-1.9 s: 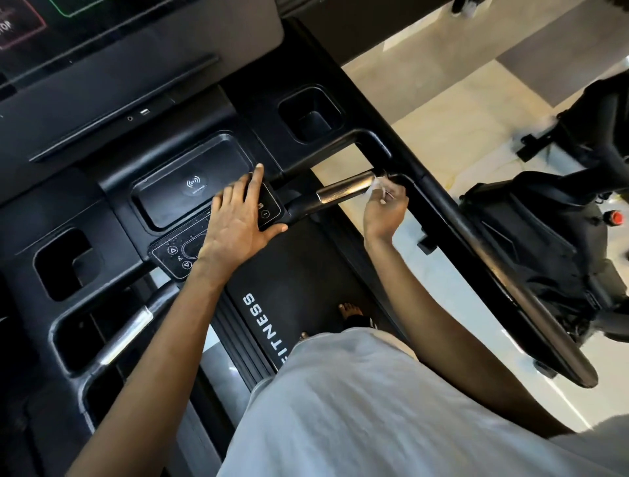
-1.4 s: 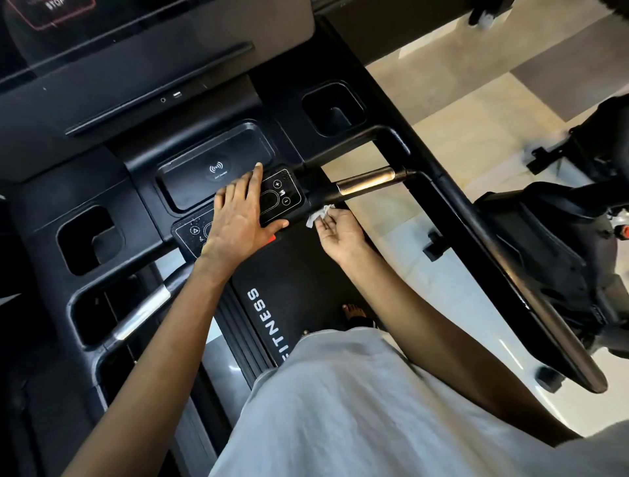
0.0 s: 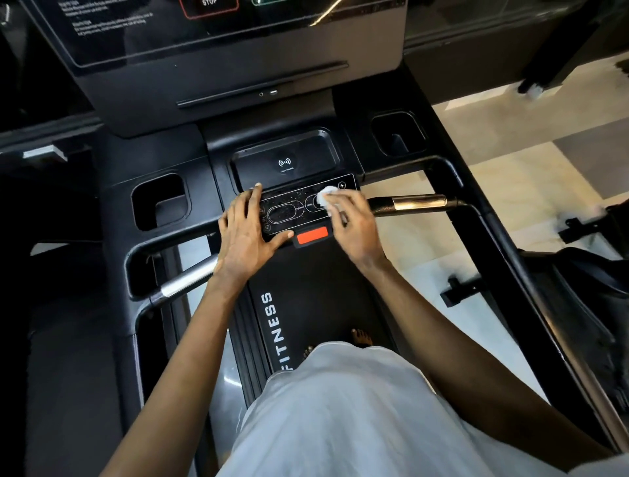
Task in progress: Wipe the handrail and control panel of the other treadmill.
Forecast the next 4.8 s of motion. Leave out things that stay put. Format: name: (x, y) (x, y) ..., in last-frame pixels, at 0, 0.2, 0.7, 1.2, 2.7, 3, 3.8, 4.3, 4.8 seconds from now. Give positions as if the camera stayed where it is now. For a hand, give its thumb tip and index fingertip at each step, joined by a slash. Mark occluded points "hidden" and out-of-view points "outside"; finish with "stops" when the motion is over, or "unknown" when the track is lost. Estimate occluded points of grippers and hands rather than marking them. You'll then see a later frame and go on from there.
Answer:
white cleaning wipe: (326, 197) (342, 183) (314, 192) (266, 200) (308, 221) (264, 244) (330, 236) (276, 249) (244, 242)
left hand: (291, 233)/(253, 187) (277, 248)/(227, 204) (264, 253)/(243, 235) (262, 254)/(244, 238) (225, 268)/(216, 245) (221, 272)/(214, 247) (218, 281)/(208, 249) (216, 283)/(207, 248) (189, 289)/(187, 260)
right hand: (337, 204)/(334, 192) (344, 195)/(343, 185) (318, 200)/(318, 192) (275, 217)/(267, 209) (317, 231)/(310, 220) (275, 253)/(267, 245) (328, 237)/(333, 233) (270, 254)/(274, 252) (252, 253)/(244, 240)

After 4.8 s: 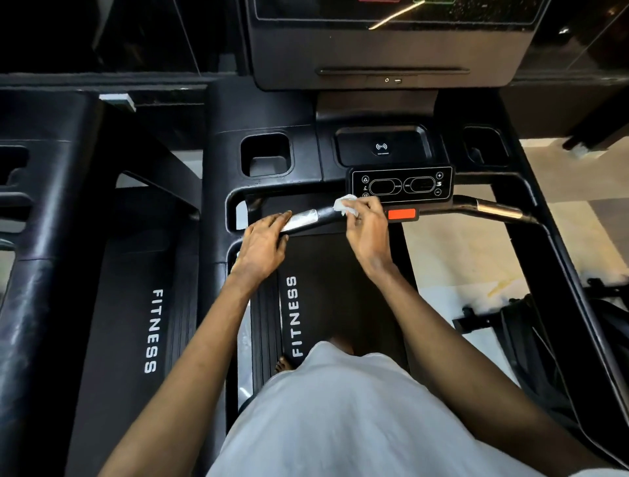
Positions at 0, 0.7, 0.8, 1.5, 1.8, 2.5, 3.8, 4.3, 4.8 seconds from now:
white cleaning wipe: (345, 205) (301, 215) (312, 211) (279, 222) (264, 229) (275, 222) outside outside outside
left hand: (283, 235)/(286, 210) (247, 248)/(245, 223) (245, 249)/(243, 225) (244, 251)/(222, 227) (236, 255)/(210, 232) (235, 262)/(206, 240) (257, 49)/(243, 20) outside outside
right hand: (350, 215)/(345, 202) (307, 218)/(301, 209) (318, 218)/(310, 209) (287, 227)/(278, 219) (269, 235)/(260, 227) (283, 224)/(279, 220) outside outside outside

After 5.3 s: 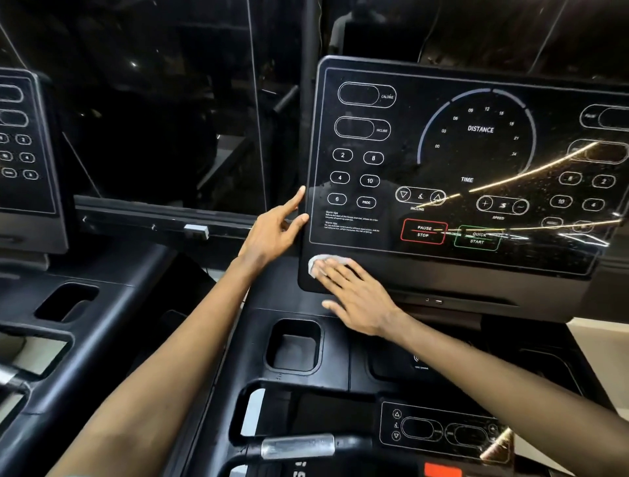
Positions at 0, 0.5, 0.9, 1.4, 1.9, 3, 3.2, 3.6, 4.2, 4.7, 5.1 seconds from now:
white cleaning wipe: (322, 264) (310, 252) (322, 218) (336, 180) (332, 151) (328, 84) (344, 72) (350, 73) (374, 224) (372, 271) (362, 256)
left hand: (306, 216)/(301, 186) (300, 211)/(303, 192) (301, 210)/(303, 194) (306, 227)/(303, 200) (307, 232)/(301, 207) (312, 175)/(304, 143) (312, 170)/(303, 138) (314, 158)/(308, 122) (319, 179)/(305, 149) (320, 190)/(304, 171) (320, 190)/(304, 170)
right hand: (327, 297)/(322, 263) (313, 286)/(310, 251) (319, 252)/(325, 217) (324, 221)/(333, 182) (325, 189)/(329, 153) (318, 127)/(326, 85) (319, 115)/(338, 76) (326, 112)/(350, 78) (352, 256)/(368, 225) (363, 299)/(369, 274) (346, 284)/(361, 258)

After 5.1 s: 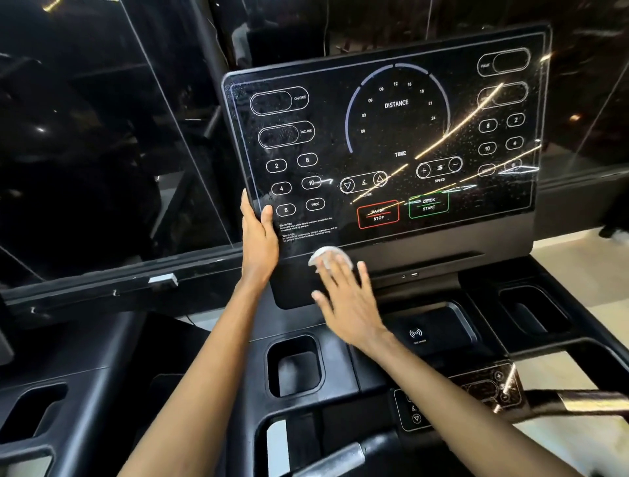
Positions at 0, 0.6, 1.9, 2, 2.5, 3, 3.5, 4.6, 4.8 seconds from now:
white cleaning wipe: (329, 257) (382, 203) (328, 67) (305, 64) (332, 65) (363, 70) (358, 106) (405, 238) (386, 191)
left hand: (266, 206)/(244, 192) (267, 200)/(238, 169) (258, 101)/(231, 64) (257, 101)/(231, 64) (257, 102)/(243, 61) (258, 103)/(248, 63) (291, 94)/(280, 54) (321, 94)/(308, 49) (321, 94)/(309, 49)
right hand: (323, 289)/(329, 259) (350, 235)/(373, 204) (305, 107)/(327, 72) (282, 108)/(299, 70) (308, 102)/(327, 65) (328, 97)/(357, 68) (321, 136)/(354, 108) (363, 246)/(399, 237) (348, 212)/(372, 195)

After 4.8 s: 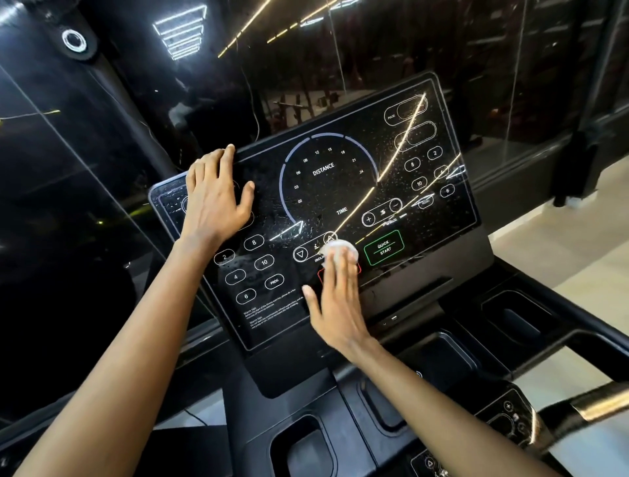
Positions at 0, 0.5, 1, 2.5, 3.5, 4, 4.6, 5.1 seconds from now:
white cleaning wipe: (339, 249) (300, 180) (279, 145) (382, 303) (363, 177) (329, 122) (371, 183) (432, 233)
left hand: (249, 182)/(226, 146) (246, 182)/(226, 145) (242, 183)/(226, 145) (297, 170)/(271, 131) (290, 174)/(274, 129) (288, 172)/(271, 128) (310, 155)/(293, 117) (328, 149)/(311, 111)
right hand: (308, 281)/(328, 255) (289, 207)/(304, 173) (270, 177)/(279, 141) (352, 318)/(386, 295) (331, 196)/(360, 175) (306, 148)/(329, 119) (345, 199)/(372, 177) (398, 237)/(432, 232)

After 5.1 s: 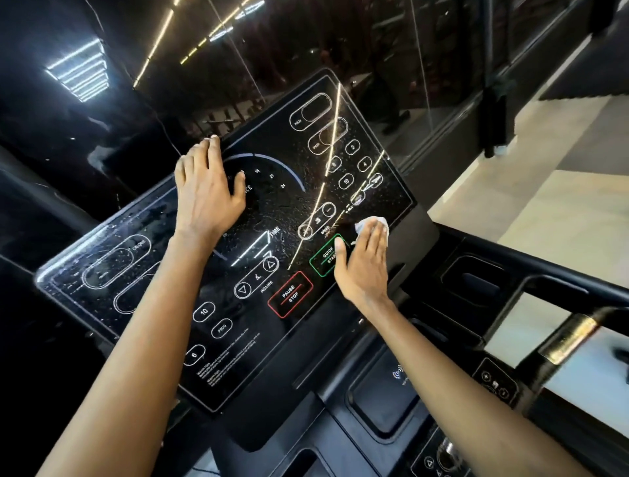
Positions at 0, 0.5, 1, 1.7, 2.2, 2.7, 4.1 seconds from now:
white cleaning wipe: (372, 227) (399, 243) (423, 240) (387, 192) (335, 160) (264, 126) (339, 100)
left hand: (239, 172)/(208, 137) (251, 172)/(217, 136) (270, 175)/(237, 138) (268, 169)/(229, 129) (259, 166)/(222, 125) (239, 171)/(212, 131) (291, 134)/(264, 96)
right hand: (340, 241)/(374, 225) (363, 242)/(397, 240) (395, 238)/(424, 238) (349, 213)/(381, 192) (303, 190)/(330, 158) (246, 163)/(257, 125) (315, 120)/(334, 94)

